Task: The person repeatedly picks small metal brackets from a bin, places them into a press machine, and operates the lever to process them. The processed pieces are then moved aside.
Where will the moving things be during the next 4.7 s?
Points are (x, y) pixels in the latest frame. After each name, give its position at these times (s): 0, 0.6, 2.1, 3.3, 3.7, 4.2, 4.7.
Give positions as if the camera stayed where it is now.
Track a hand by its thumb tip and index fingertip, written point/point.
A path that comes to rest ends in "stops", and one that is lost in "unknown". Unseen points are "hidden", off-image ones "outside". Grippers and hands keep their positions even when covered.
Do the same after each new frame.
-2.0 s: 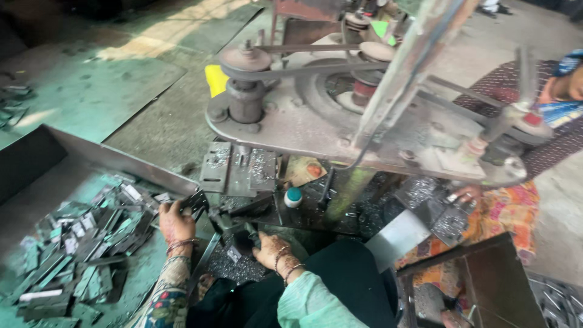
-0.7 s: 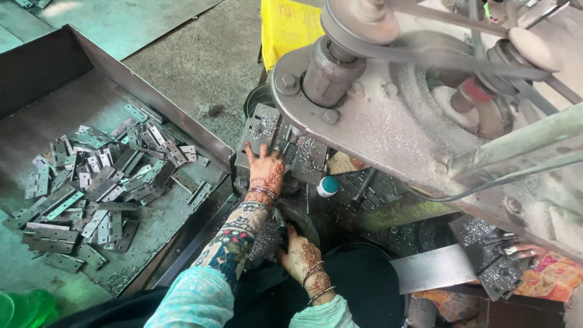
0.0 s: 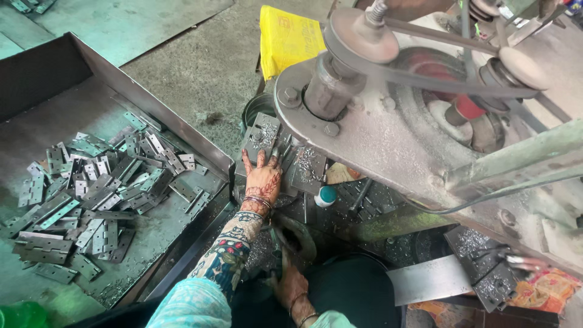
metal lever handle: (277, 259) (273, 260) (280, 243) (281, 239) (278, 248) (279, 237) (276, 257)
small metal hinge: (282, 151) (282, 147) (271, 186) (280, 168) (281, 161) stops
left hand: (275, 172)/(280, 160) (277, 162)/(281, 152) (265, 207)/(270, 189) (277, 186)/(278, 172) (276, 176)/(280, 164) (275, 174)/(275, 170) (276, 170)/(280, 161)
right hand: (273, 275)/(287, 244) (267, 272)/(283, 243) (275, 257)/(287, 234) (279, 249)/(287, 228) (273, 265)/(285, 236) (277, 254)/(285, 231) (269, 273)/(284, 240)

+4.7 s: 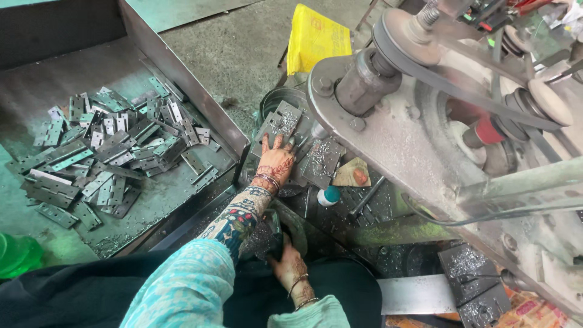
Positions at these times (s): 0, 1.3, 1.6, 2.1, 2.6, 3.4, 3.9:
metal lever handle: (277, 241) (281, 225) (277, 240) (276, 243) (283, 222) stops
small metal hinge: (297, 146) (299, 137) (298, 138) (302, 135) (197, 141) hidden hidden
small metal hinge: (205, 178) (205, 178) (205, 178) (205, 178) (205, 178) (185, 165) (233, 144)
left hand: (290, 156)/(295, 149) (292, 151)/(297, 140) (293, 151)/(297, 142) (296, 149)/(299, 139) (203, 155)/(203, 139) (182, 181)/(175, 161) (224, 149)/(223, 123)
right hand: (268, 255)/(286, 226) (277, 239)/(288, 219) (268, 249)/(281, 231) (268, 253)/(283, 229) (279, 240)/(291, 220) stops

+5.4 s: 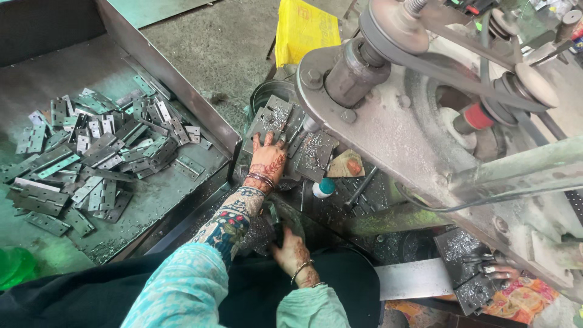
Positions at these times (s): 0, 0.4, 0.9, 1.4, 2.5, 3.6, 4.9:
metal lever handle: (277, 229) (276, 238) (276, 226) (278, 225) (273, 239) (270, 239) (281, 217)
small metal hinge: (288, 142) (289, 140) (289, 140) (288, 142) (289, 134) (294, 130) (288, 170)
left hand: (282, 155)/(285, 150) (283, 157)/(282, 150) (285, 157)/(283, 152) (288, 158)/(284, 154) (285, 153)/(284, 150) (289, 148)/(291, 140) (275, 184)/(276, 172)
right hand: (271, 245)/(284, 221) (267, 251)/(281, 228) (273, 242)/(284, 219) (274, 238)/(285, 216) (266, 254)/(278, 236) (266, 253)/(278, 230) (297, 204)/(305, 190)

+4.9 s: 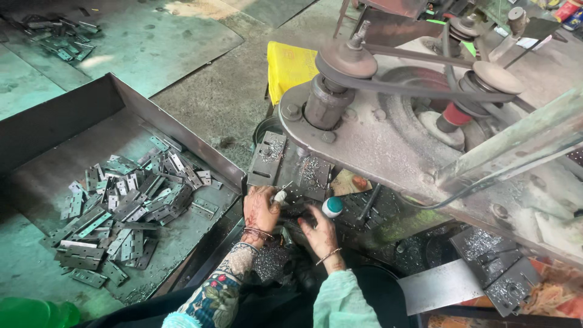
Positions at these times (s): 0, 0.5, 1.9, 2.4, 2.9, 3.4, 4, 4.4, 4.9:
metal lever handle: (284, 237) (284, 237) (282, 262) (280, 262) (284, 239) stops
small metal hinge: (283, 190) (286, 181) (287, 160) (288, 156) (202, 176) hidden hidden hidden hidden
small metal hinge: hidden hidden hidden hidden hidden (173, 198) (186, 209) (185, 203) (225, 160)
left hand: (276, 205)/(276, 194) (283, 193)/(282, 175) (282, 177)/(284, 172) (284, 171)/(286, 161) (216, 186)/(212, 172) (184, 210)/(182, 198) (192, 220)/(180, 210) (195, 213)/(173, 204) (232, 175)/(217, 158)
right hand: (299, 221)/(306, 207) (291, 207)/(290, 191) (278, 277)/(290, 250) (279, 275)/(289, 248) (286, 256)/(293, 236) stops

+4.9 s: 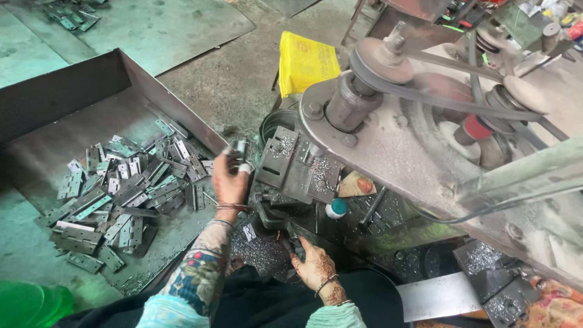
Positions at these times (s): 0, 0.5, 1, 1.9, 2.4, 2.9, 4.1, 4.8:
metal lever handle: (295, 242) (295, 243) (290, 265) (291, 244) (292, 248) (293, 246) (293, 248) (292, 251)
small metal hinge: (239, 153) (293, 179) (298, 170) (300, 157) (299, 157) (289, 189) (293, 176) (301, 165)
left hand: (244, 169)/(230, 150) (290, 195)/(293, 180) (288, 178)/(295, 166) (292, 168)/(298, 155) (291, 175)/(295, 161) (282, 209)/(288, 191) (288, 186)/(286, 174) (292, 179)/(294, 172)
right hand: (292, 257)/(300, 237) (292, 259)/(302, 237) (281, 280)/(295, 257) (288, 260)/(297, 238) (286, 265)/(298, 242) (289, 262)/(300, 241) (290, 264)/(297, 239) (287, 268)/(298, 240)

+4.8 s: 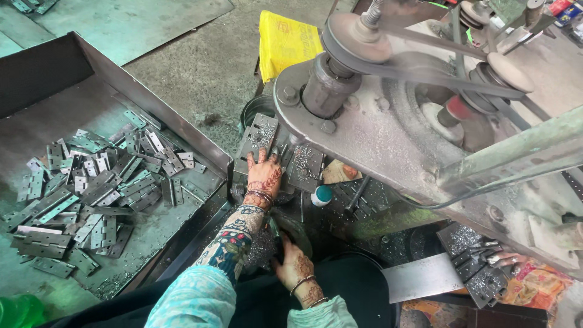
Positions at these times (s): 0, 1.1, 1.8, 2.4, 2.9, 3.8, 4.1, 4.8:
small metal hinge: (283, 156) (282, 148) (286, 143) (175, 176) hidden hidden hidden hidden
small metal hinge: hidden hidden hidden hidden (163, 191) (270, 172) (277, 159) (281, 149)
left hand: (275, 170)/(277, 163) (275, 165)/(277, 161) (280, 163)/(281, 158) (189, 192)/(181, 171) (170, 196)/(147, 187) (272, 184)/(269, 178) (271, 174)/(271, 171) (273, 160)/(276, 157)

